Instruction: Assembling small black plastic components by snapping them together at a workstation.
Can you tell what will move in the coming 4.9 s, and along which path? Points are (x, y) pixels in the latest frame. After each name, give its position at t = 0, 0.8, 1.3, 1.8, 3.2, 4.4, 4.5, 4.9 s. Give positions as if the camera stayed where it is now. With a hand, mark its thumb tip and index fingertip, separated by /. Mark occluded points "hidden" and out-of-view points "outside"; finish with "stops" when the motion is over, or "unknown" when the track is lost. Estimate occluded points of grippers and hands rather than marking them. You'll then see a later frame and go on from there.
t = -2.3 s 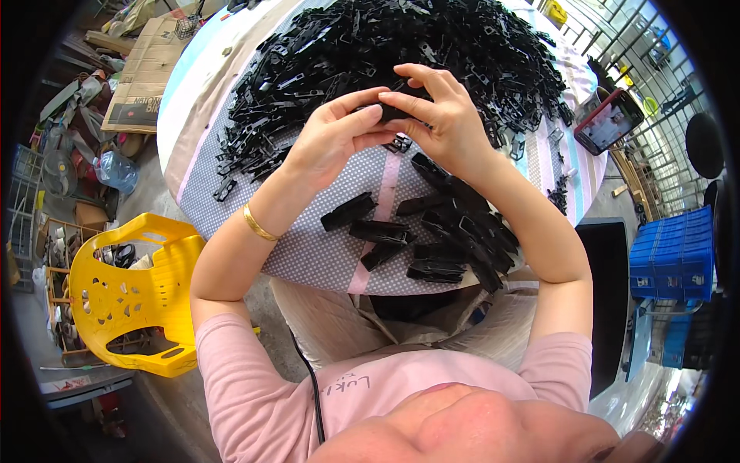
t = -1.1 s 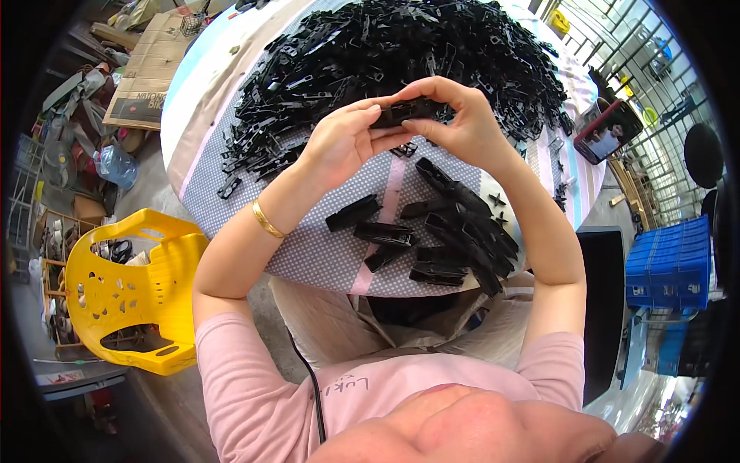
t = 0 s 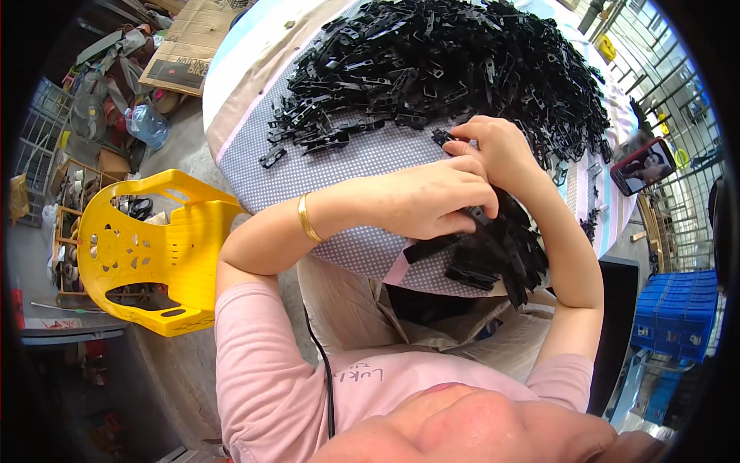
black plastic clip assembly: (476, 216) (438, 202) stops
black plastic clip assembly: hidden (417, 92) (451, 103) (451, 92) (456, 116) (464, 119) (470, 119) (460, 113)
left hand: (472, 234)/(488, 219) (405, 108)/(412, 85) (435, 106)/(435, 99) (424, 94)/(426, 74) (440, 109)/(447, 97) (441, 104)/(451, 100) (435, 104)/(446, 96) (444, 107)/(450, 79)
right hand: (456, 147)/(459, 133) (468, 114)/(465, 101) (470, 120)/(460, 106) (473, 105)/(473, 95) (540, 41)/(537, 26) (465, 131)/(462, 107) (455, 128)/(453, 100) (468, 123)/(456, 104)

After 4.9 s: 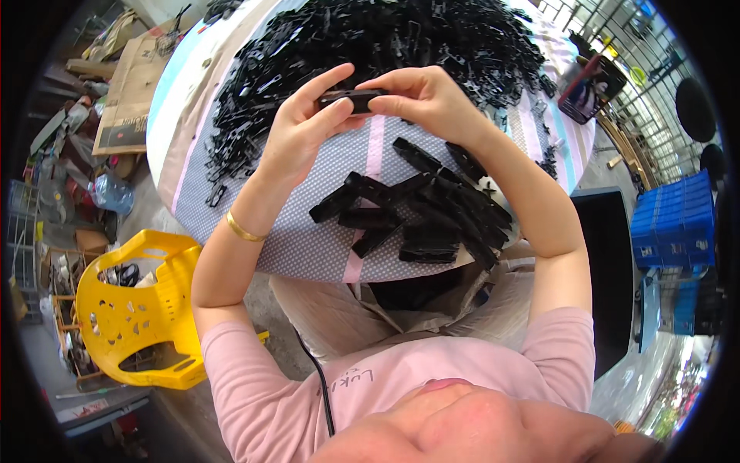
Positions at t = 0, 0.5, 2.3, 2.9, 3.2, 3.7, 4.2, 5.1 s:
black plastic clip assembly: (351, 101) (368, 164) stops
black plastic clip assembly: hidden hidden (355, 87) (366, 90) (366, 90) (377, 104) (363, 91) (366, 94)
left hand: (345, 99)/(347, 69) (323, 205)/(325, 157) (359, 78)/(349, 71) (349, 82)/(367, 76) (349, 82)/(368, 74) (368, 95)/(375, 87) (334, 84)/(361, 78) (352, 88)/(359, 76)
right hand: (375, 106)/(360, 91) (427, 107)/(404, 95) (408, 61)/(398, 51) (389, 88)/(384, 73) (383, 98)/(378, 76) outside (386, 77)/(373, 51) (376, 105)/(366, 81)

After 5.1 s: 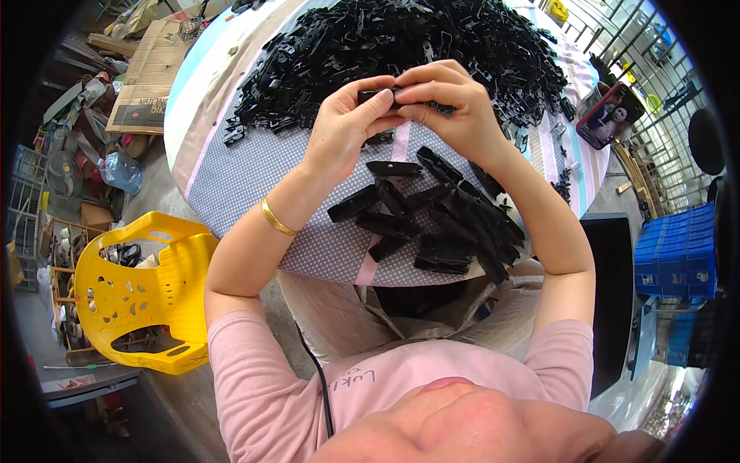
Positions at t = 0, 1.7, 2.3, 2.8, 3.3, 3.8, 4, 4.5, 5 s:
black plastic clip assembly: hidden (393, 81) (396, 99) (388, 100) (393, 94) (405, 99) (397, 96) (412, 109) (405, 110)
left hand: (386, 92)/(394, 81) (380, 90)/(387, 83) (390, 105)/(396, 88) (387, 100)/(382, 80) (389, 96)/(392, 77) (388, 98)/(398, 87) (370, 89)/(391, 85) (385, 97)/(407, 96) (396, 102)/(403, 91)
right hand: (408, 112)/(401, 87) (452, 139)/(434, 125) (417, 99)/(417, 95) (403, 111)/(403, 108) (418, 78)/(414, 90) outside (440, 20)/(435, 5) (424, 118)/(408, 90) (414, 120)/(399, 89)

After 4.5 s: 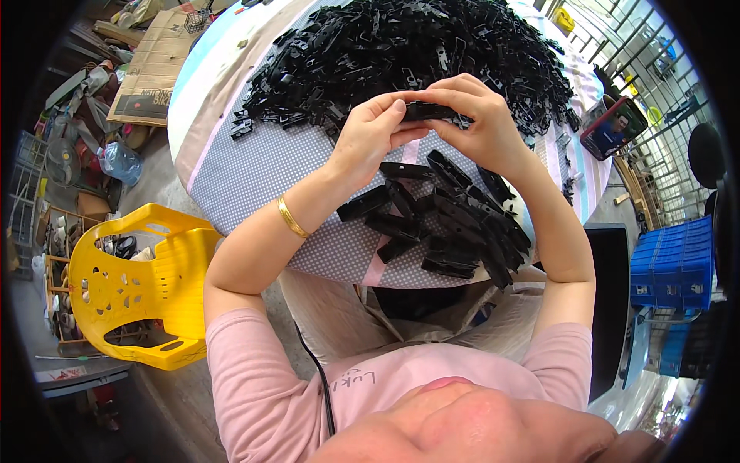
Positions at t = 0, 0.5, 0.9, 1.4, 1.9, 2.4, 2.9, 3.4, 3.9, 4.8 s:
black plastic clip assembly: (425, 112) (419, 112) (407, 95) (434, 220) hidden hidden hidden hidden hidden hidden
left hand: (399, 98)/(420, 98) (410, 104)/(417, 93) (403, 97)/(406, 65) (434, 178)/(438, 165) (373, 111)/(368, 93) (408, 111)/(411, 89) (413, 108)/(423, 95) (405, 100)/(409, 90) (416, 107)/(422, 96) (403, 100)/(412, 94)
right hand: (437, 121)/(423, 93) (427, 123)/(415, 91) (432, 104)/(413, 83) (425, 116)/(416, 96) (467, 78)/(466, 68) (436, 102)/(424, 83) (441, 105)/(421, 93) (435, 114)/(420, 99) (456, 31)/(453, 24) (473, 26)/(476, 15)

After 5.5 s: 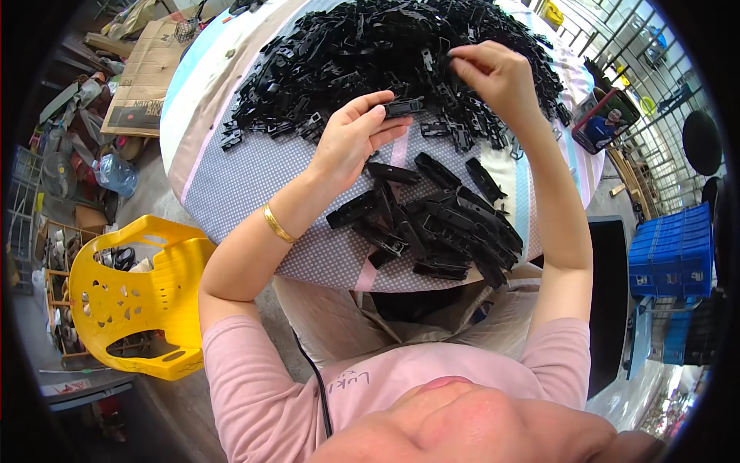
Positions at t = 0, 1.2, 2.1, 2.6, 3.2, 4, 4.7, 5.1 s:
black plastic clip assembly: (401, 109) (414, 113) (322, 210) stops
black plastic clip assembly: hidden hidden hidden (374, 91) (401, 93) (380, 77) (388, 87) (404, 94)
left hand: (382, 104)/(396, 96) (400, 114)/(402, 93) (315, 187)/(319, 177) (363, 100)/(356, 89) (393, 98)/(397, 76) (358, 71)/(368, 63) (369, 84)/(379, 76) (382, 88)/(392, 78)
right hand: (459, 68)/(455, 56) (429, 121)/(415, 91) (434, 128)/(421, 108) (440, 75)/(438, 76) (422, 93)/(424, 93) (414, 110)/(423, 105) (439, 74)/(455, 78) (426, 82)/(427, 98)

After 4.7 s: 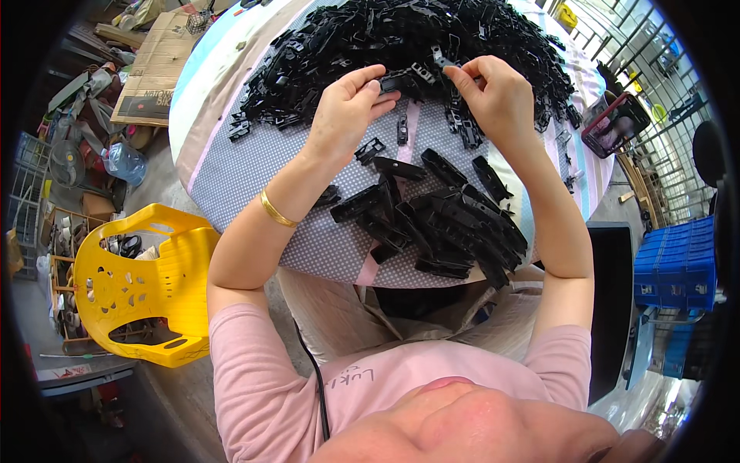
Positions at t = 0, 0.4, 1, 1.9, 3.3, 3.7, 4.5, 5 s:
black plastic clip assembly: (397, 83) (412, 91) (400, 88) (443, 220) hidden hidden hidden hidden
small black slotted plastic piece: (370, 150) (370, 150) (370, 150) (370, 152) (418, 90) hidden hidden hidden
left hand: (378, 79)/(388, 71) (390, 84)/(401, 74) (397, 91)/(393, 71) (442, 232)/(462, 217) (384, 75)/(403, 82) (385, 81)/(401, 88) (399, 86)/(411, 84) (394, 94)/(411, 88)
right hand: (448, 72)/(464, 76) (434, 79)/(435, 96) (426, 84)/(426, 93) (383, 154)/(363, 145) (429, 103)/(426, 81) (425, 107)/(423, 89) (490, 86)/(486, 74) (439, 105)/(432, 92)

